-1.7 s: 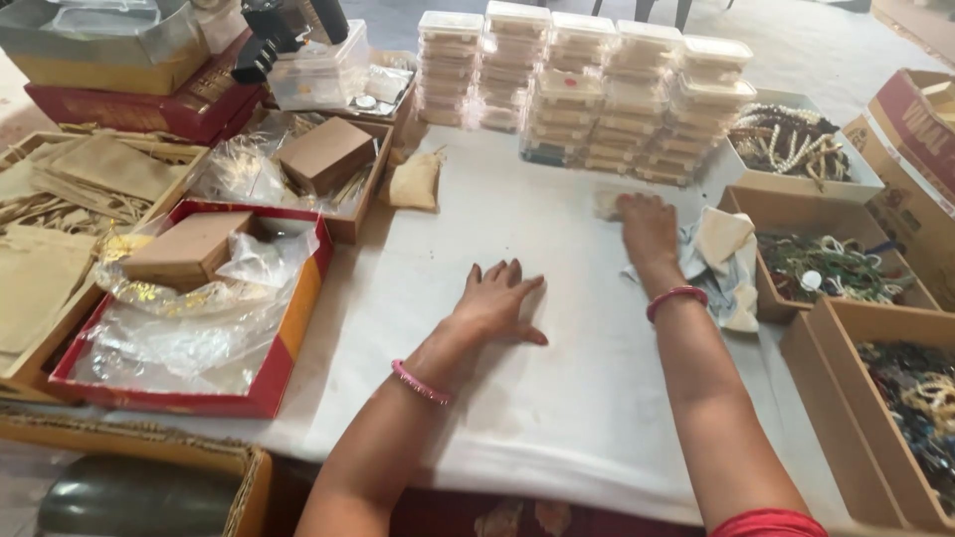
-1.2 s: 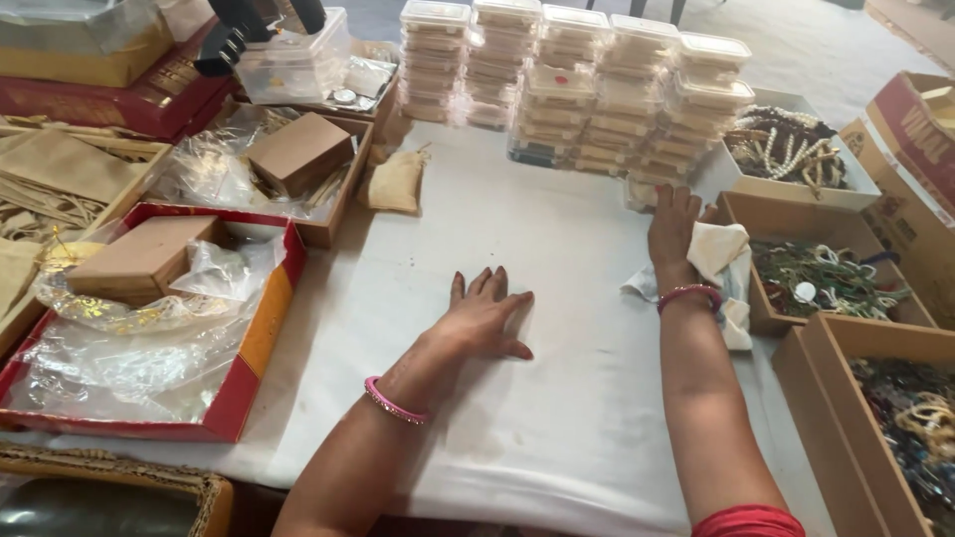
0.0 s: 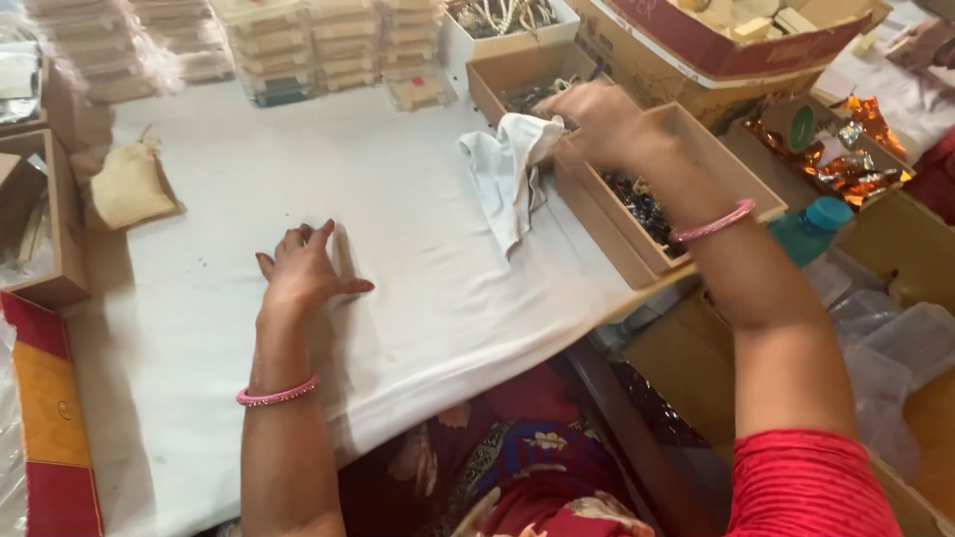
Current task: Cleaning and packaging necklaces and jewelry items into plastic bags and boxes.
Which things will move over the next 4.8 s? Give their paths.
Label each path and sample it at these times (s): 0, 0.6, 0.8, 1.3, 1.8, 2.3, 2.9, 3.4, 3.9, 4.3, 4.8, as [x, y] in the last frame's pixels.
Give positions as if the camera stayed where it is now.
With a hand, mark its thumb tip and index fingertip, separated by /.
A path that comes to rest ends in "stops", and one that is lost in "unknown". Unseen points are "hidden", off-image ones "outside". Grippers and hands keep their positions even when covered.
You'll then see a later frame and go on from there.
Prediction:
small clear plastic box with red sticker: [418, 91] [418, 91] [418, 91] [418, 91] [400, 94] [207, 136] [198, 99] [206, 108] stops
white cleaning cloth: [507, 167] [497, 162] [491, 182] stops
bunch of green bead necklaces: [546, 104] [546, 104] [546, 104] [546, 104] [546, 104] [546, 104] [546, 104] [546, 104] [546, 104] [538, 108] [536, 87]
left hand: [372, 293]/[330, 223] [370, 282]/[326, 222] [369, 281]/[327, 221] [375, 258]/[332, 228] [376, 254]/[354, 212] [378, 252]/[353, 210] [378, 254]/[356, 214] stops
right hand: [541, 150]/[540, 105] [462, 167]/[464, 149] [446, 138]/[467, 118] [434, 135]/[431, 114] [408, 118]/[407, 92] [220, 168]/[213, 126] [228, 139]/[214, 95] [541, 91]/[540, 89] [553, 104]/[542, 97] [551, 128]/[549, 99] [558, 54]/[559, 55]

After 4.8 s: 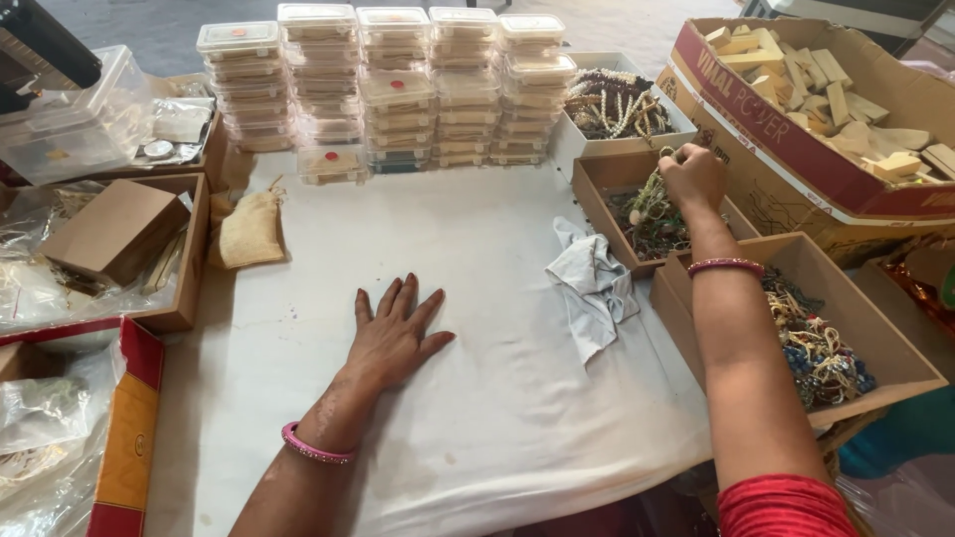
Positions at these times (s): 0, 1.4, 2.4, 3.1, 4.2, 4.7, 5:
thin pale green bead necklace: hidden hidden hidden [490, 315] [491, 306] [490, 294] [485, 285]
bunch of green bead necklaces: [648, 201] [619, 276] [587, 289] [597, 308] stops
left hand: [450, 334]/[438, 292] [442, 341]/[425, 301] [437, 332]/[419, 296] [464, 309]/[419, 284] [480, 309]/[472, 300] [494, 300]/[485, 273] [459, 280]/[468, 281]
right hand: [670, 161]/[671, 161] [684, 162]/[677, 149] [565, 221]/[572, 214] [504, 298]/[498, 290] [497, 301]/[489, 277] [498, 292]/[501, 273] [494, 288]/[496, 277]

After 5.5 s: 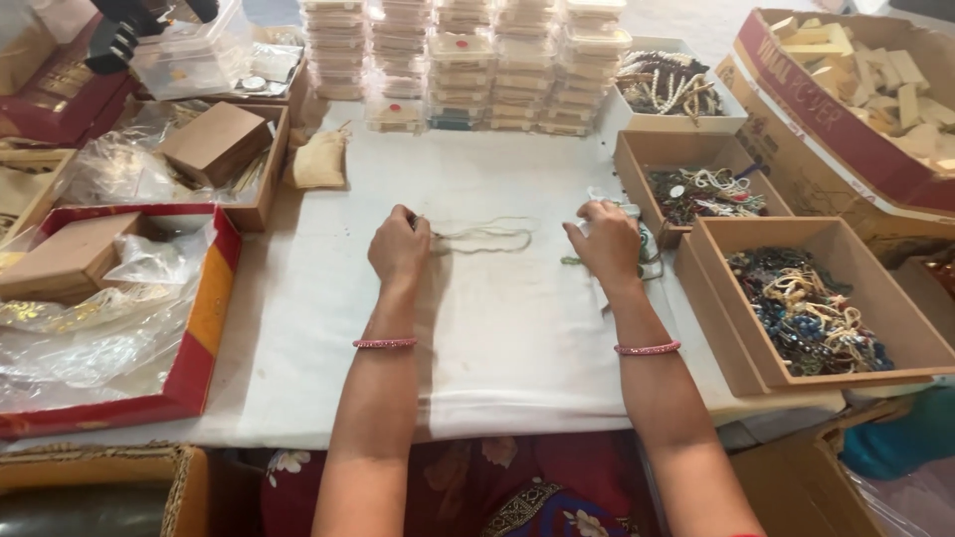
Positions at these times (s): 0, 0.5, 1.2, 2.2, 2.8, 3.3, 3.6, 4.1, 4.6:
white cleaning cloth: [627, 242] [627, 198] [455, 249] [503, 263] [507, 262] [498, 262] [526, 253] [484, 238] [485, 248]
thin pale green bead necklace: [480, 237] [472, 239] [420, 236] [481, 224] [492, 227] [454, 237] [461, 244] [436, 234] [423, 239]
left hand: [421, 216]/[418, 222] [421, 231]/[408, 227] [406, 230]/[398, 217] [414, 210]/[425, 203] [467, 235]/[471, 230] [403, 213]/[400, 201] [397, 229]/[389, 220] [389, 229]/[384, 217] [403, 235]/[403, 230]
right hand: [560, 225]/[576, 217] [668, 166]/[673, 156] [459, 211]/[455, 186] [517, 222]/[504, 219] [514, 232]/[499, 226] [495, 245]/[481, 231] [532, 221]/[527, 215] [502, 240]/[479, 231] [478, 242]/[445, 230]

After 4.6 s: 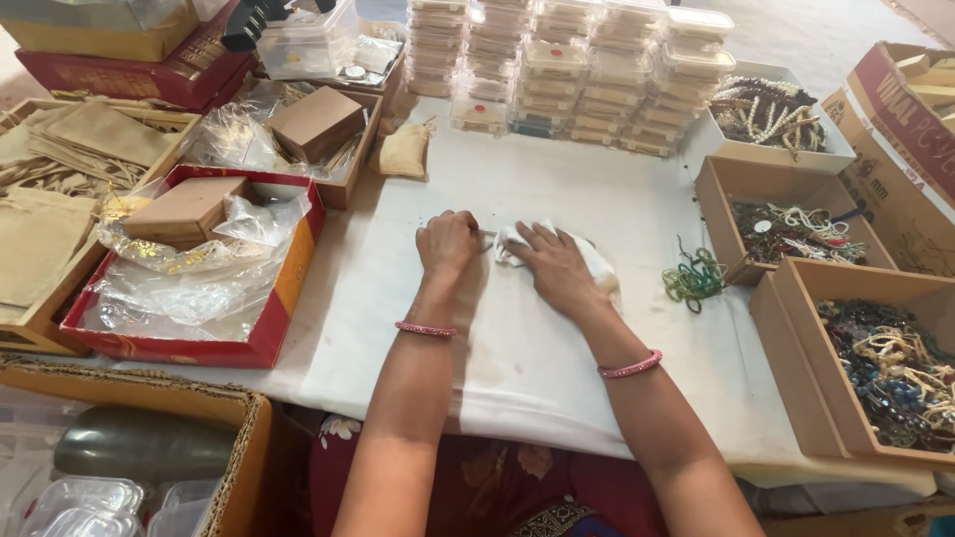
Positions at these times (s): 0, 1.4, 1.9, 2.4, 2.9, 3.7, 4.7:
white cleaning cloth: [555, 254] [607, 251] [605, 252] [553, 254] [557, 231] [544, 238] [561, 244]
thin pale green bead necklace: [491, 239] [537, 247] [530, 242] [500, 243] [509, 250] [520, 245] [507, 242]
left hand: [473, 232]/[473, 227] [497, 236]/[498, 233] [474, 237]/[469, 234] [473, 236]/[460, 231] [480, 241]/[469, 238] stops
right hand: [545, 249]/[514, 232] [576, 234]/[574, 230] [596, 246]/[578, 240] [516, 258]/[514, 237] [540, 230]/[541, 208] [517, 249]/[513, 223] [512, 261]/[523, 231]

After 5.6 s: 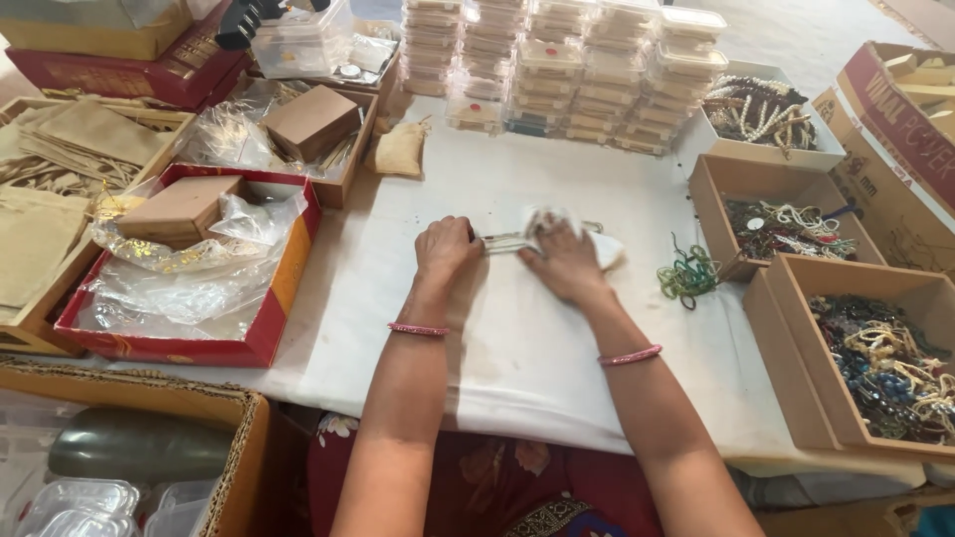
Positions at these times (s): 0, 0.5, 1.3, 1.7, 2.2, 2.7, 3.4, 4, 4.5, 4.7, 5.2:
white cleaning cloth: [569, 240] [527, 240] [569, 214] [568, 233] [565, 230] [561, 232] [560, 228] [510, 240] [596, 233] [548, 218] [591, 234]
thin pale green bead necklace: [510, 242] [577, 231] [516, 243] [510, 244] [507, 241] [506, 241] [504, 238] [554, 231] [521, 241] [506, 245] [510, 241]
right hand: [520, 252]/[537, 222] [494, 266]/[498, 224] [538, 231]/[555, 202] [531, 253]/[541, 232] [528, 248]/[539, 229] [529, 248]/[539, 228] [526, 244]/[536, 227] [489, 273]/[484, 235] [564, 224]/[580, 226] [525, 234]/[537, 216] [545, 241]/[566, 222]

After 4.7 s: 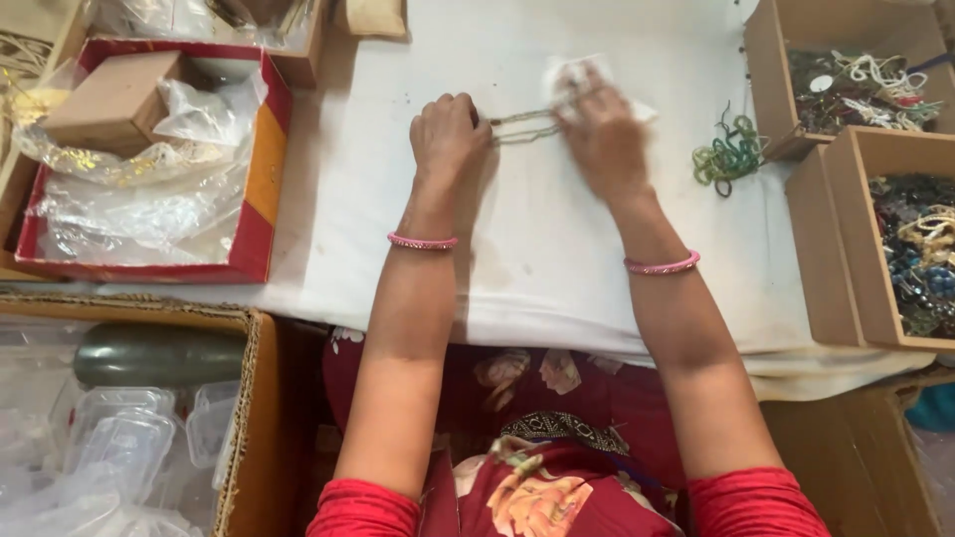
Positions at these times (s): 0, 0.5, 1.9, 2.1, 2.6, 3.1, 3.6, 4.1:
white cleaning cloth: [585, 87] [633, 105] [618, 98] [646, 89] [587, 100] [567, 91] [635, 99] [593, 106]
thin pale green bead necklace: [530, 125] [533, 119] [529, 107] [545, 106] [514, 110] [511, 112] [546, 109] [553, 112]
left hand: [479, 120]/[471, 119] [476, 114]/[469, 111] [481, 105]/[470, 106] [482, 101]/[470, 105] [484, 107]/[469, 105] [490, 110]/[475, 106] [508, 98]/[489, 98] [550, 89]/[550, 107]
right hand: [555, 110]/[569, 85] [576, 117]/[602, 90] [561, 110]/[581, 72] [596, 90]/[624, 63] [529, 126]/[546, 82] [540, 108]/[546, 76] [598, 97]/[611, 106] [576, 115]/[581, 99]

